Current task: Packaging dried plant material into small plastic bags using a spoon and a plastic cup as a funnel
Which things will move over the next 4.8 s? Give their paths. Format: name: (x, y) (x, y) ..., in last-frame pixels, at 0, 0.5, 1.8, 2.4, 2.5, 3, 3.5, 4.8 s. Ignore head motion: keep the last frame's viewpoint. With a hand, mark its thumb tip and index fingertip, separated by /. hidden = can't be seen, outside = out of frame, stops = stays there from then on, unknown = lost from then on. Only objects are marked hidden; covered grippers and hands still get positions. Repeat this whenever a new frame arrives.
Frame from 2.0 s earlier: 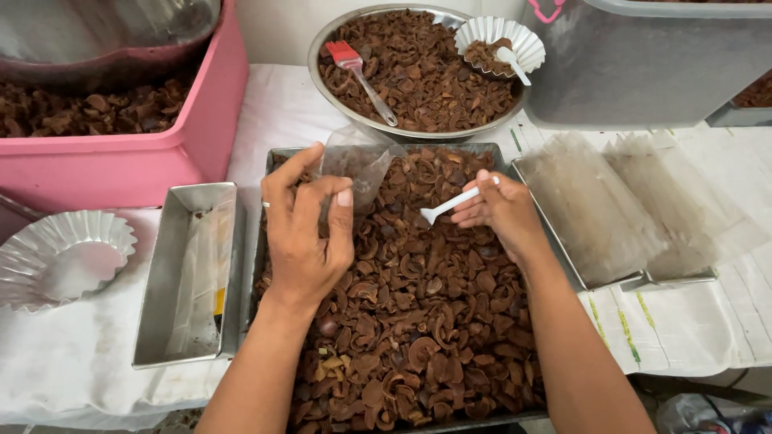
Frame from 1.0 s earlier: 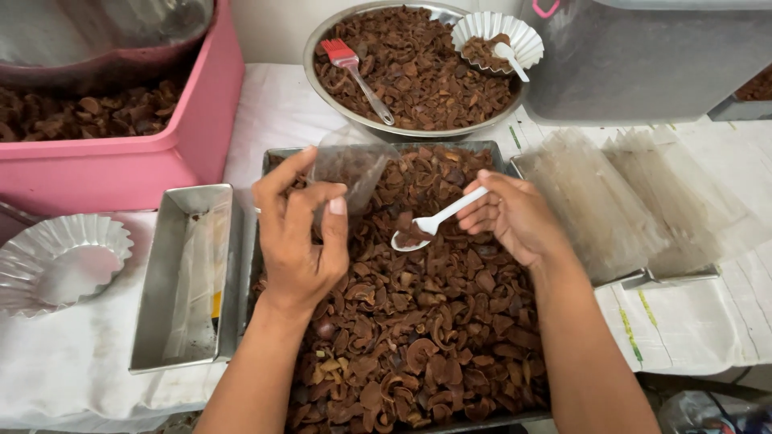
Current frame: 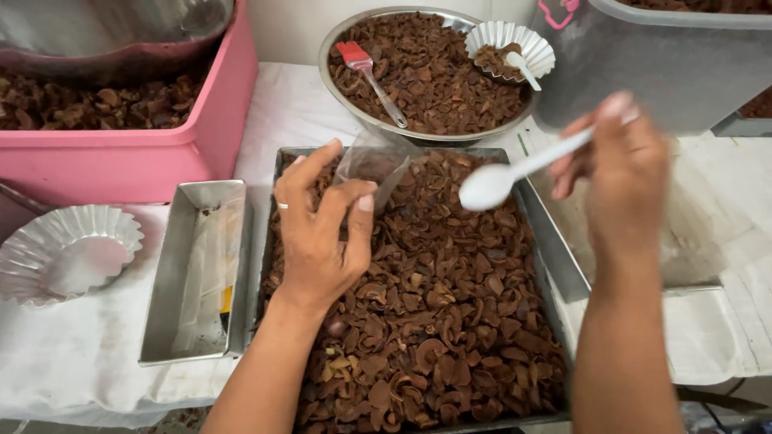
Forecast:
white plastic spoon: (537, 162) (478, 221) (462, 207) (463, 127) (505, 134) (468, 212) (444, 229) (475, 125)
left hand: (364, 194)/(370, 188) (359, 195)/(365, 189) (361, 198)/(366, 190) (370, 205)/(378, 197) (368, 203)/(374, 197) (365, 205)/(371, 195) (361, 206)/(370, 205) (372, 210)/(377, 202)
right hand: (599, 106)/(562, 136) (503, 173)/(488, 199) (513, 153)/(488, 177) (518, 92)/(491, 108) (583, 98)/(543, 117) (497, 175)/(483, 197) (471, 190)/(453, 212) (547, 91)/(510, 107)

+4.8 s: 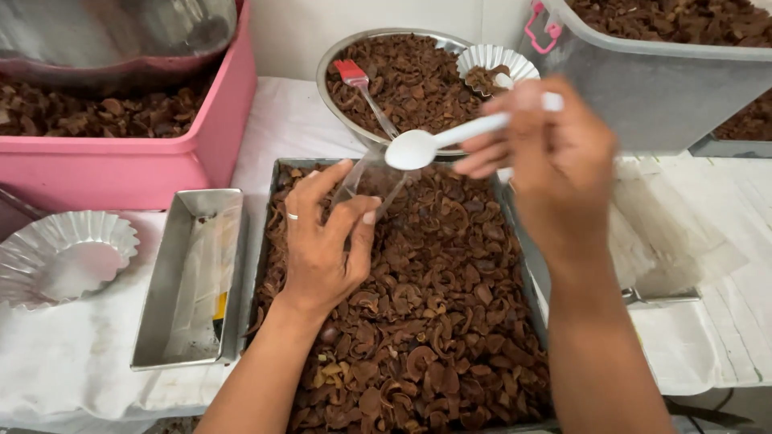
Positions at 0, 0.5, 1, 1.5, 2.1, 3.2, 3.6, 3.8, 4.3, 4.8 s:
white plastic spoon: (464, 130) (454, 217) (446, 230) (429, 251) (422, 250) (480, 208) (431, 244) (420, 253) (427, 241) (452, 145)
small clear plastic bag: (372, 187) (369, 186) (370, 188) (370, 189) (349, 197) (371, 191) stops
left hand: (369, 209)/(373, 203) (361, 210)/(369, 208) (362, 211)/(371, 209) (361, 211)/(371, 211) (330, 191)/(335, 184) (365, 202)/(374, 199) (353, 197)/(363, 190) (354, 198)/(363, 192) (353, 197)/(361, 192) (359, 202)/(364, 193)
right hand: (527, 100)/(496, 115) (481, 186)/(466, 205) (483, 189)/(463, 211) (454, 205)/(437, 230) (461, 200)/(440, 222) (536, 165)/(508, 185) (460, 199)/(444, 225) (446, 208)/(429, 234) (466, 196)/(444, 217) (523, 95)/(483, 123)

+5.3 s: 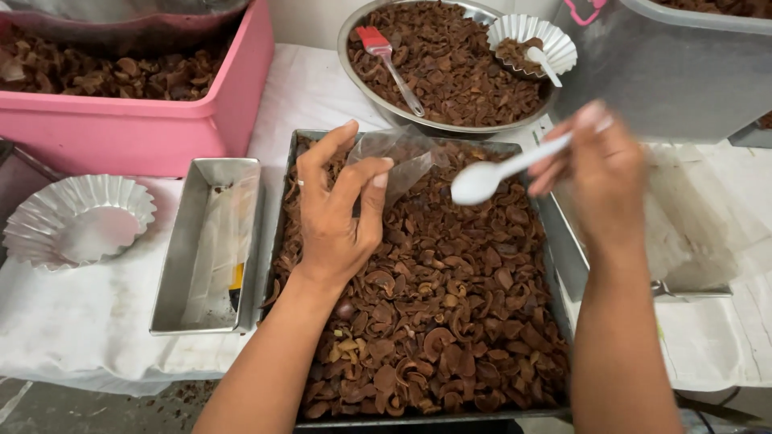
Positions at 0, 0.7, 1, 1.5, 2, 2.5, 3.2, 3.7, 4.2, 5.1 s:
white plastic spoon: (516, 163) (459, 201) (459, 204) (454, 212) (426, 235) (430, 239) (474, 120) (503, 212) (474, 230) (441, 224)
small clear plastic bag: (388, 168) (397, 170) (401, 169) (401, 170) (400, 170) (399, 171) (401, 177) (401, 171) (400, 170) (392, 170)
left hand: (381, 173)/(387, 164) (384, 174)/(395, 168) (386, 174)/(398, 170) (386, 176)/(399, 173) (383, 176)/(398, 172) (383, 177)/(396, 172) (391, 183)/(398, 175) (388, 181)/(396, 174) (383, 175)/(396, 173) (374, 173)/(383, 171)
right hand: (574, 120)/(542, 144) (501, 167)/(476, 186) (500, 168)/(477, 188) (493, 173)/(471, 194) (460, 192)/(439, 213) (472, 188)/(449, 210) (546, 62)/(503, 97) (536, 155)/(517, 181) (490, 175)/(477, 206) (476, 174)/(454, 201)

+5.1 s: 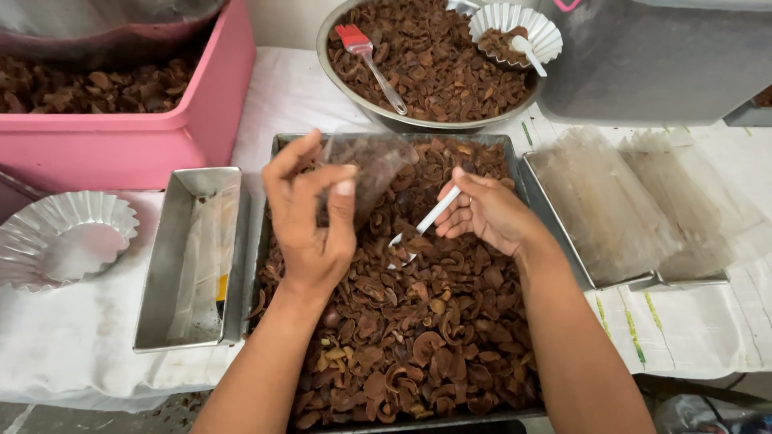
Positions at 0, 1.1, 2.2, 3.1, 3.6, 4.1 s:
white plastic spoon: (425, 224) (420, 118) (471, 180) (445, 215) (433, 218) (424, 226)
right hand: (457, 171)/(437, 200) (479, 61)/(450, 94) (507, 152)/(484, 170) (478, 174)/(458, 197) (467, 175)/(446, 199) (461, 178)/(440, 201)

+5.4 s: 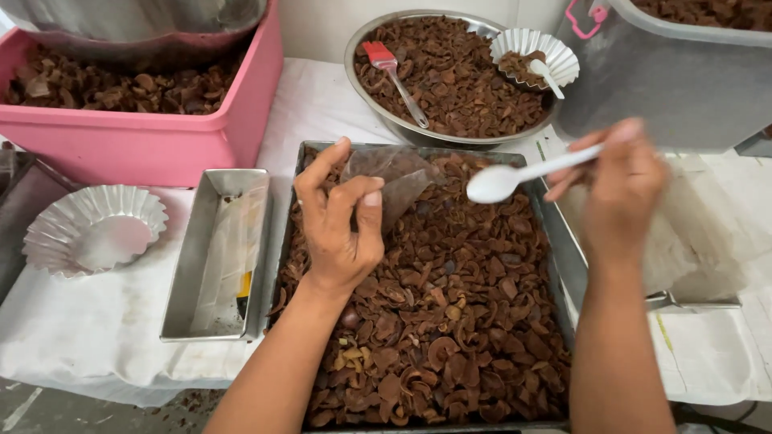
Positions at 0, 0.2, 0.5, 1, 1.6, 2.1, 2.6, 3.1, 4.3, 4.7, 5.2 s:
white plastic spoon: (537, 170) (482, 200) (464, 209) (458, 229) (505, 182) (455, 125) (497, 237) (471, 235) (435, 248) (456, 235) (464, 130)
left hand: (371, 191)/(375, 181) (369, 191)/(373, 188) (366, 191)/(375, 188) (373, 191)/(380, 184) (375, 189)/(387, 192) (375, 194)/(381, 185) (370, 189)/(375, 182) (368, 189)/(375, 184) (367, 190)/(376, 186) (370, 191)/(376, 185) (383, 195)/(386, 186)
right hand: (616, 130)/(572, 152) (525, 167)/(502, 184) (502, 173)/(478, 195) (493, 183)/(470, 207) (583, 130)/(534, 156) (521, 88)/(487, 106) (521, 181)/(505, 210) (492, 185)/(477, 213) (464, 196)/(444, 222) (501, 176)/(472, 202) (539, 59)/(500, 97)

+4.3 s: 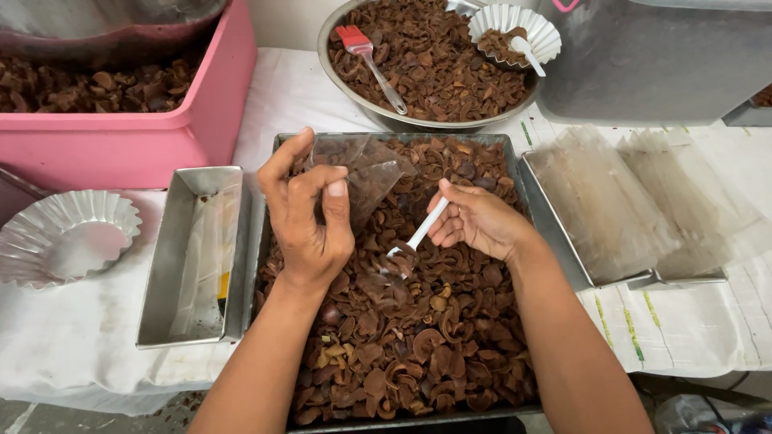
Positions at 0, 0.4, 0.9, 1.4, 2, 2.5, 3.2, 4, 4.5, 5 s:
white plastic spoon: (417, 236) (437, 223) (431, 112) (504, 160) (442, 216) (429, 224) (461, 126) (460, 201) (428, 224) (454, 203)
left hand: (333, 181)/(343, 176) (337, 181)/(343, 175) (349, 186)/(354, 176) (346, 183)/(355, 178) (338, 184)/(347, 177) (339, 184)/(348, 178) (348, 185)/(355, 179) (346, 183)/(357, 178) (348, 182)/(357, 177) (335, 185)/(342, 177)
right hand: (444, 182)/(426, 209) (481, 159)/(452, 188) (505, 30)/(468, 74) (579, 120)/(535, 142) (470, 167)/(450, 198) (465, 170)/(444, 198) (558, 69)/(503, 102) (497, 157)/(475, 184) (464, 172)/(444, 200) (503, 148)/(475, 176)

